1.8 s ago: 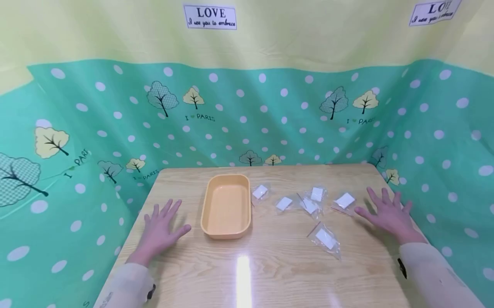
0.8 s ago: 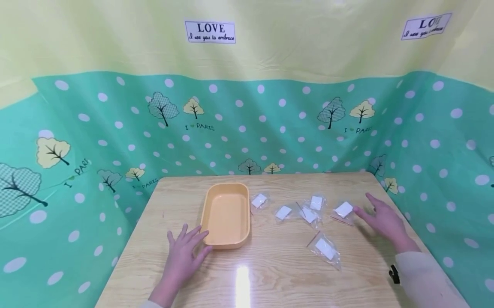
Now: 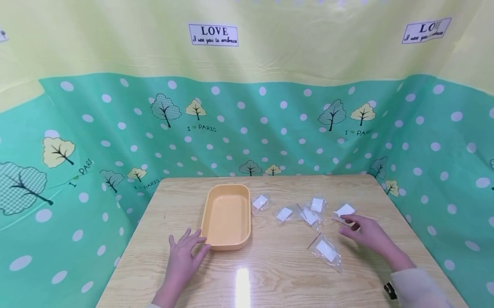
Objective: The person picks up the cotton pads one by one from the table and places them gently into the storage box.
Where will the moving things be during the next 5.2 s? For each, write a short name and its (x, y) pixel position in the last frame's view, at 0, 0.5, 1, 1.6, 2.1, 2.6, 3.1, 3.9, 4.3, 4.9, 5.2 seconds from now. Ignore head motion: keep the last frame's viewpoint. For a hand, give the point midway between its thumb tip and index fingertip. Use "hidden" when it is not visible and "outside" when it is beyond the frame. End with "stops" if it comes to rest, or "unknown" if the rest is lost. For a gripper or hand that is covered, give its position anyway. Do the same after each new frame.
cotton pad in clear bag: (326, 251) (326, 251) (326, 251) (326, 251) (326, 252) (326, 253) (318, 250) (308, 240) (305, 237) (305, 233) (304, 232)
right hand: (339, 227) (329, 243) (330, 251) (330, 253) (330, 253) (327, 251) (320, 247) (311, 238) (310, 234) (311, 231) (310, 230)

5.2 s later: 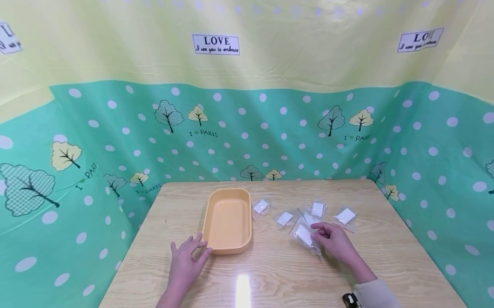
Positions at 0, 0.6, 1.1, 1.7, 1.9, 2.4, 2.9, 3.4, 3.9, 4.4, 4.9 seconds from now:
cotton pad in clear bag: (304, 235) (301, 232) (299, 231) (297, 229) (296, 230) (292, 230) (289, 229) (286, 228) (284, 227) (278, 227) (271, 227)
right hand: (311, 233) (307, 231) (305, 229) (303, 228) (301, 228) (298, 227) (294, 226) (290, 225) (288, 225) (283, 225) (275, 225)

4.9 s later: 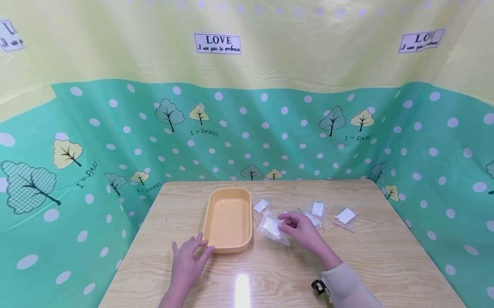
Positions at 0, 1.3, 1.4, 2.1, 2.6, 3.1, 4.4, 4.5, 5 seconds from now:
cotton pad in clear bag: (272, 227) (249, 226) (248, 226) (236, 226) (236, 229) (232, 234) stops
right hand: (276, 225) (253, 225) (252, 225) (239, 230) (235, 235) (233, 238) (243, 229) (246, 227) (271, 219)

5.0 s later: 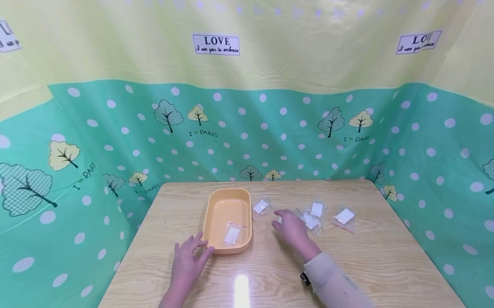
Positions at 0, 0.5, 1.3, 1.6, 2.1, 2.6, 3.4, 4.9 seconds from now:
cotton pad in clear bag: (281, 220) (282, 220) (282, 220) (282, 220) (281, 219) (278, 218) (275, 214) (271, 208)
right hand: (271, 220) (278, 225) (277, 229) (276, 229) (277, 228) (276, 226) (277, 221) (272, 214)

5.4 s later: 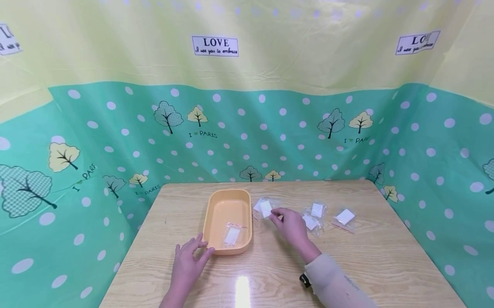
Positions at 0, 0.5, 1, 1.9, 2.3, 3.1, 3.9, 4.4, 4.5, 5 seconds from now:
cotton pad in clear bag: (266, 209) (263, 209) (260, 210) (240, 216) (234, 217) (221, 224) (217, 230) (216, 236) stops
right hand: (268, 215) (266, 215) (262, 217) (243, 223) (238, 225) (224, 232) (218, 239) (213, 246) (213, 248) (214, 244)

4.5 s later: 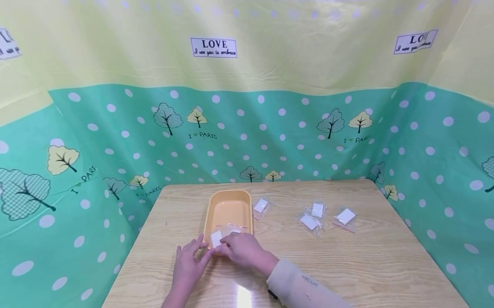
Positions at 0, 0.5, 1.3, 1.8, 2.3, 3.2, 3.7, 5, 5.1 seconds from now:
right hand: (213, 248) (215, 245) (216, 243) (216, 243) (230, 224) (266, 205) (265, 208) (271, 208) (272, 208)

